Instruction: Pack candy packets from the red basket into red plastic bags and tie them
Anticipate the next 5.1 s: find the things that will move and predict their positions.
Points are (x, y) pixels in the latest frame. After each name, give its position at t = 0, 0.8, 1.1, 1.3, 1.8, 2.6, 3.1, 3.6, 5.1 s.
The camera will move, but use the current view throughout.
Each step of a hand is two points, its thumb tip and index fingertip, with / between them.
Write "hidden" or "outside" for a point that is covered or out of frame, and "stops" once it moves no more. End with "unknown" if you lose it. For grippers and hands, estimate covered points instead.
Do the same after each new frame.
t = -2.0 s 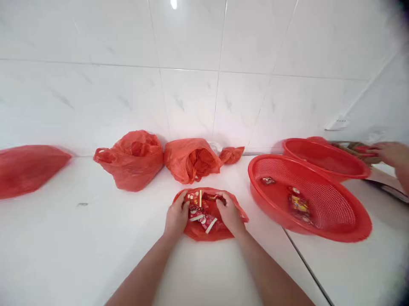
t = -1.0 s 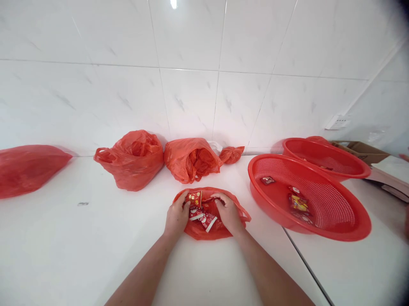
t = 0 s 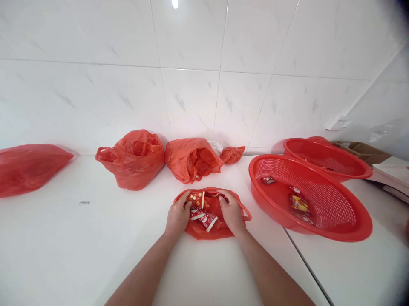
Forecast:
red plastic bag: (210, 223) (209, 220) (210, 218) (211, 217) (211, 217) (207, 227) (207, 231) (210, 233) (208, 214)
red and gold candy packet: (197, 200) (197, 194) (197, 194) (197, 194) (194, 201) (191, 208) hidden hidden hidden
red and gold candy packet: (221, 197) (213, 197) (210, 199) (210, 201) (208, 208) (208, 217) hidden hidden hidden
left hand: (188, 202)/(190, 191) (195, 202)/(190, 188) (187, 199)/(184, 187) (183, 202)/(174, 186) (172, 188)/(173, 182) (173, 211)/(173, 215) (189, 180)/(186, 181) (204, 183)/(201, 172) (178, 212)/(177, 218)
right hand: (222, 197)/(216, 192) (220, 197)/(217, 193) (219, 201)/(214, 200) (237, 212)/(234, 203) (247, 207)/(243, 206) (246, 208)/(249, 216) (262, 162)/(246, 169) (202, 172)/(196, 182) (235, 187)/(232, 186)

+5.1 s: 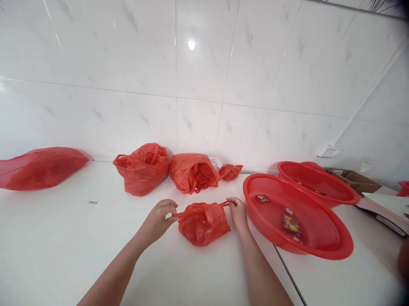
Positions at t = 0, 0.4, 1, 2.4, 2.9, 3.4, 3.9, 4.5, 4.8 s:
red plastic bag: (203, 224) (214, 224) (105, 218) (50, 235) stops
red plastic bag: hidden hidden hidden hidden (208, 186) (219, 202) (214, 201) (212, 201) (214, 204)
crumpled red plastic bag: hidden hidden hidden hidden (201, 179) (203, 206) (186, 196) (180, 200) (180, 202)
left hand: (178, 216)/(176, 221) (205, 232)/(204, 201) (86, 210)/(101, 196) (189, 201)/(193, 185) (192, 196)/(192, 183) (198, 213)/(202, 196) (174, 204)/(179, 195) (188, 214)/(198, 202) (196, 219)/(203, 215)
right hand: (230, 200)/(227, 199) (228, 202)/(226, 204) (224, 206)/(221, 205) unknown

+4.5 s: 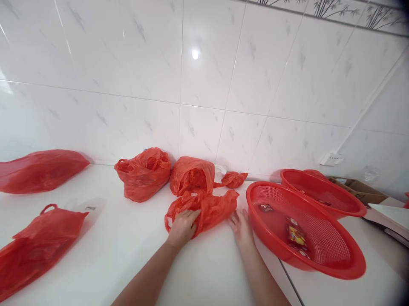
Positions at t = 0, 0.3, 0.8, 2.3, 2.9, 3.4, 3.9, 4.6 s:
red plastic bag: (214, 210) (216, 214) (206, 215) (210, 206) (203, 226) (205, 232) (208, 229) (208, 226)
crumpled red plastic bag: (181, 208) (182, 210) (163, 210) (162, 218) (151, 220) (161, 217) stops
left hand: (189, 223)/(200, 210) (198, 230)/(205, 225) (170, 203)/(170, 202) (194, 213)/(191, 219) (180, 207)/(177, 204) (197, 248)/(205, 229) (201, 233)/(203, 223) (191, 216)/(188, 208)
right hand: (239, 210)/(241, 207) (215, 222)/(231, 210) (232, 219)/(232, 216) (214, 226)/(208, 218) (215, 242)/(211, 232) (215, 227)/(213, 221) (215, 223)/(219, 216) (268, 230)/(270, 218)

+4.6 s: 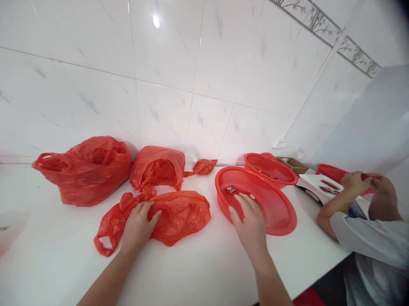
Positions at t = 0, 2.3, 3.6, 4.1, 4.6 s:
red perforated basket: (256, 201) (271, 224) (272, 220) hidden hidden
yellow and red candy packet: hidden (258, 203) (182, 214) stops
dark red and white candy packet: (231, 190) (248, 201) (168, 223) stops
right hand: (232, 210)/(234, 199) (252, 206)/(247, 194) (255, 221)/(253, 211) unknown

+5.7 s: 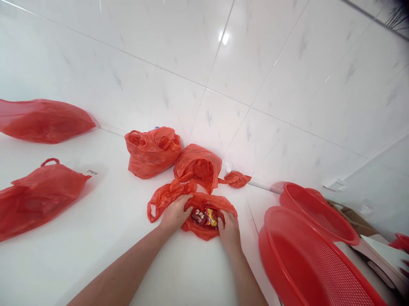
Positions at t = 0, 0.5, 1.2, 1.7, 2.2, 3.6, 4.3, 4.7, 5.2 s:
red plastic bag: (208, 216) (212, 215) (210, 220) (209, 225) (207, 225) stops
yellow and red candy packet: (212, 218) (210, 217) (204, 225) (204, 229) (201, 225) (201, 207) (204, 211) stops
dark red and white candy packet: (199, 217) hidden hidden hidden hidden (201, 228) stops
left hand: (190, 206)/(193, 195) (200, 211)/(208, 204) (203, 233)/(211, 220) (202, 242)/(210, 218) (199, 233)/(207, 221) (199, 208)/(198, 202) (198, 207)/(200, 207) (196, 204)/(196, 206) (196, 205)/(196, 208)
right hand: (222, 218)/(220, 209) (219, 217)/(218, 205) (207, 225)/(206, 216) (214, 212)/(206, 207) (212, 212)/(209, 206) (206, 215)/(209, 203) (215, 211)/(213, 207) (214, 210)/(212, 209) (215, 210)/(216, 221)

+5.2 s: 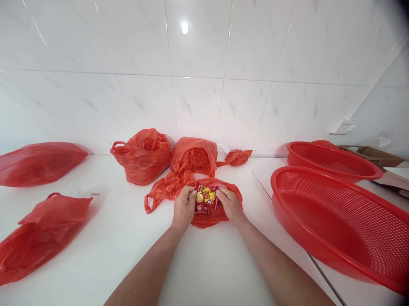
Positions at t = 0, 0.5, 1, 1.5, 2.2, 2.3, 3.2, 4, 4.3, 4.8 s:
left hand: (196, 191)/(197, 194) (198, 193)/(197, 199) (196, 192)/(197, 197) (201, 195)/(200, 188) (207, 198)/(207, 195) (205, 197)/(206, 196) (199, 193)/(197, 202) (198, 192)/(198, 201) (198, 192)/(198, 201) (193, 190)/(195, 197)
right hand: (216, 190)/(220, 200) (219, 189)/(223, 199) (219, 188)/(221, 198) (212, 195)/(211, 195) (217, 189)/(213, 195) (217, 189)/(213, 195) (218, 189)/(213, 197) (218, 189)/(216, 204) (217, 189)/(217, 204) (221, 187)/(221, 199)

